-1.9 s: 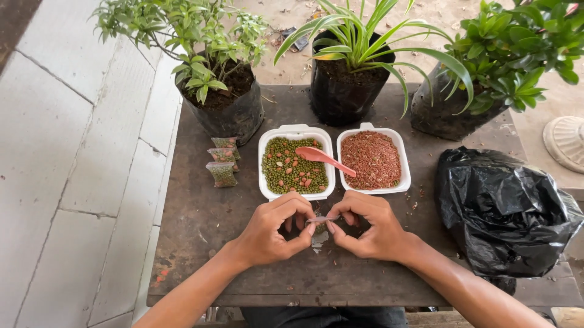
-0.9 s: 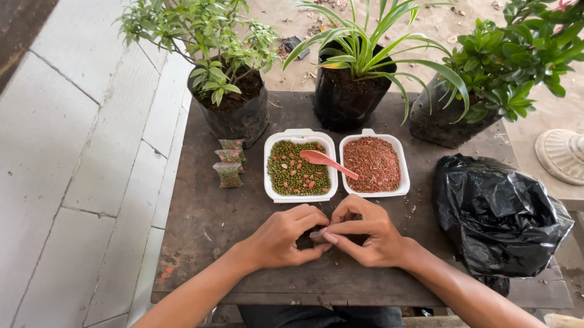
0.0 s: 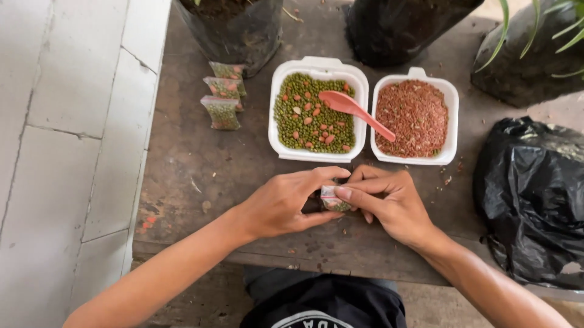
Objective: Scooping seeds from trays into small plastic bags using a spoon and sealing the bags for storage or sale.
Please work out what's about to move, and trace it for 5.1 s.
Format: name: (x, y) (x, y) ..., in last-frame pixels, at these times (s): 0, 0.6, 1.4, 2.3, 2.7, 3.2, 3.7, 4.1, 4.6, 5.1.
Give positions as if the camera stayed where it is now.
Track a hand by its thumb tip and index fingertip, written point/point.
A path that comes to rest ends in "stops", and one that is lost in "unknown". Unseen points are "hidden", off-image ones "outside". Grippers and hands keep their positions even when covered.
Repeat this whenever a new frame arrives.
small sealed bag of seeds: (336, 200) (338, 196) (282, 199) (222, 133) stops
black plastic bag: (536, 199) (536, 199) (536, 199) (536, 199) (536, 199) (536, 199) (510, 186) (532, 198) (550, 200) (558, 202)
left hand: (340, 211)/(348, 170) (341, 205)/(341, 195) (273, 204)/(269, 193) (221, 138)/(210, 117) (226, 149)/(217, 123) (382, 222)/(391, 199) (528, 212)/(532, 203) (518, 219)/(524, 204) (508, 223)/(533, 202) (393, 261)/(399, 229)
right hand: (343, 192)/(334, 187) (342, 187)/(331, 182) (296, 210)/(286, 189) (260, 191)/(249, 166) (269, 190)/(256, 174) (377, 232)/(372, 211) (506, 221)/(509, 231) (506, 201)/(507, 216) (496, 237)/(494, 260) (431, 255)/(414, 243)

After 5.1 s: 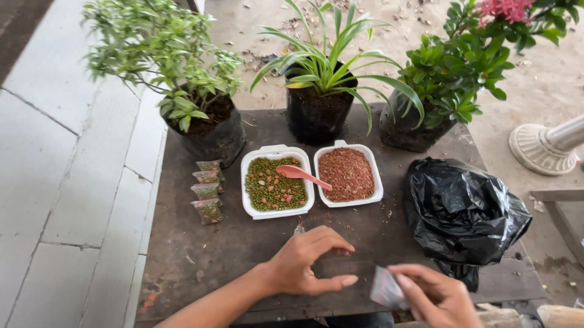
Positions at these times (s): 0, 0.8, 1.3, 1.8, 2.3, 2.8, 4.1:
small clear zip bag with red strip: (388, 289) (284, 184) (285, 185) (297, 205) (295, 211) (295, 214) (302, 208)
left hand: (353, 279)/(351, 252) (274, 179)/(280, 175) (279, 175)/(279, 171) (293, 190)/(300, 187) (299, 196)/(305, 186) (300, 200)/(299, 196) (316, 215)/(314, 194)
right hand: (399, 281)/(385, 275) (296, 201)/(293, 197) (298, 203)/(294, 196) (317, 187)/(310, 184) (314, 203)/(308, 196) (309, 212)/(303, 204) (313, 212)/(312, 202)

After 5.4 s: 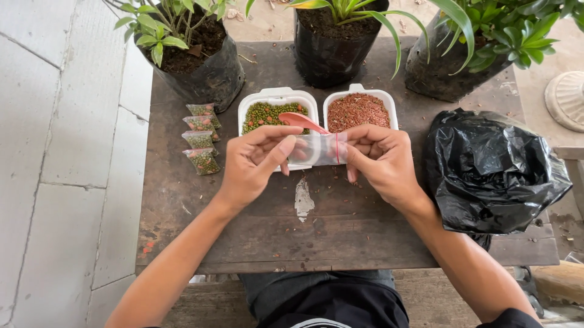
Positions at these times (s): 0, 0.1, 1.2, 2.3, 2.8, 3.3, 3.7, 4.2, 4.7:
small clear zip bag with red strip: (318, 150) (319, 149) (331, 155) (310, 127) (300, 152) (294, 169) (299, 171) (299, 171) (276, 154)
left hand: (292, 143)/(301, 129) (294, 142)/(298, 128) (303, 160)/(310, 147) (276, 132)/(279, 118) (303, 165)/(298, 129) (321, 189)/(308, 142) (320, 181)/(317, 157) (321, 184)/(318, 162) (295, 153)/(292, 144)
right hand: (338, 149)/(336, 140) (339, 149)/(337, 140) (348, 144)/(332, 133) (340, 141)/(330, 132) (323, 158)/(324, 149) (315, 168)/(315, 162) (315, 167)/(315, 160) (315, 175)/(315, 160) (353, 131)/(349, 123)

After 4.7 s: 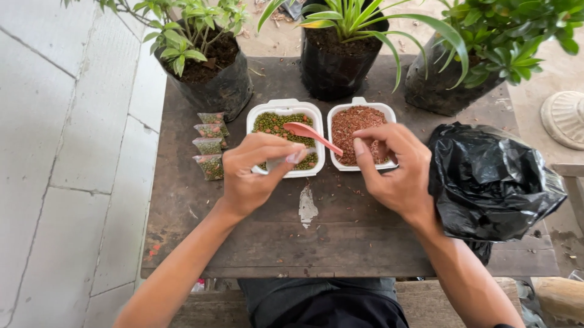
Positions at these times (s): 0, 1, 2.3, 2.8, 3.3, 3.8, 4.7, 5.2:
small clear zip bag with red strip: (285, 160) (322, 212) (307, 190) (306, 195) (309, 193) (307, 202) (330, 211) (326, 204)
pink plastic spoon: (311, 134) (313, 121) (359, 131) (341, 146) (324, 167) (325, 184) (320, 135) (311, 141)
left hand: (303, 160)/(301, 150) (341, 225)/(339, 197) (307, 173)/(331, 174) (308, 173)/(330, 181) (309, 170)/(337, 177) (309, 177)/(330, 202) (338, 223)/(351, 197) (330, 207)/(346, 196)
right hand: (358, 140)/(354, 132) (326, 117)/(326, 118) (389, 101)/(381, 121) (362, 113)/(356, 133) (337, 150)/(335, 158) (351, 177)/(344, 172) (335, 131)/(334, 131) (326, 133)/(322, 136)

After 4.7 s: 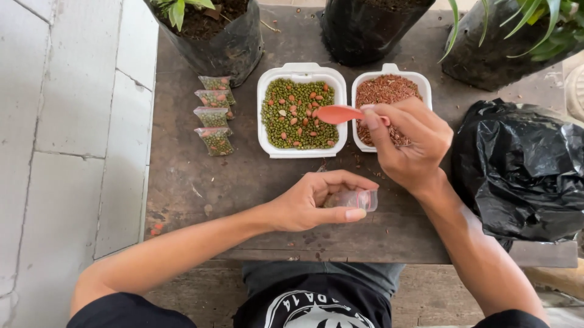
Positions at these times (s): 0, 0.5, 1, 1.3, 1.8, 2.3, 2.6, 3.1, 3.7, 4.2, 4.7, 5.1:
small clear zip bag with red strip: (351, 200) (347, 194) (330, 178) (327, 176) (323, 177) (322, 175) (325, 180) (337, 180) (339, 206) (336, 200) (335, 185) (323, 174)
pink plastic spoon: (349, 114) (335, 120) (374, 100) (382, 110) (370, 135) (343, 163) (351, 169) (383, 124) (361, 124) (338, 127) (354, 116) (386, 108)
left hand: (361, 216)/(375, 186) (354, 198)/(370, 185) (329, 159)/(362, 167) (319, 150)/(360, 167) (321, 153)/(352, 165) (325, 154)/(352, 166) (326, 154)/(353, 171) (332, 166)/(357, 179) (358, 229)/(360, 192) (357, 219)/(354, 186) (348, 190)/(357, 172) (314, 148)/(352, 166)
right hand: (367, 110)/(366, 110) (354, 110)/(348, 114) (415, 75)/(399, 87) (429, 76)/(406, 90) (404, 99)/(389, 114) (356, 165)/(347, 162) (371, 181)/(358, 166) (448, 105)/(419, 113) (392, 111)/(373, 114) (353, 124)/(351, 122) (388, 94)/(376, 108) (438, 78)/(410, 90)

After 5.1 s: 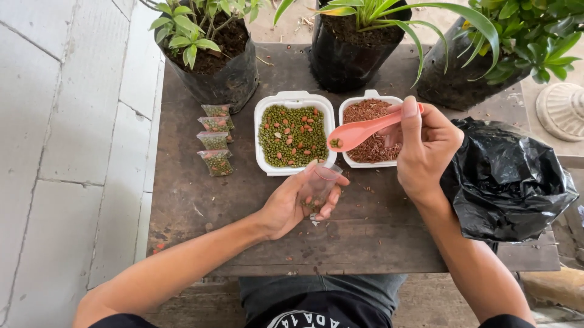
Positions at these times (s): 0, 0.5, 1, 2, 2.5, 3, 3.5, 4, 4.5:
small clear zip bag with red strip: (318, 188) (313, 193) (315, 196) (332, 196) (328, 214) (320, 205) (318, 201) stops
pink plastic spoon: (370, 127) (349, 156) (346, 175) (329, 134) (297, 124) (281, 122) (291, 124) (311, 126) (319, 128)
left hand: (309, 164)/(345, 179) (309, 164)/(343, 178) (314, 167)/(343, 190) (337, 195)/(348, 188) (346, 226)/(352, 203) (335, 213)/(336, 195) (333, 207)/(337, 194) (332, 202)/(337, 190) (331, 201)/(339, 187)
right hand: (412, 99)/(390, 110) (379, 132)/(366, 143) (369, 175)/(359, 170) (345, 134)/(344, 134) (316, 122)/(314, 124) (290, 105)/(295, 126) (306, 107)/(310, 121) (329, 115)/(326, 125) (334, 117)/(330, 126)

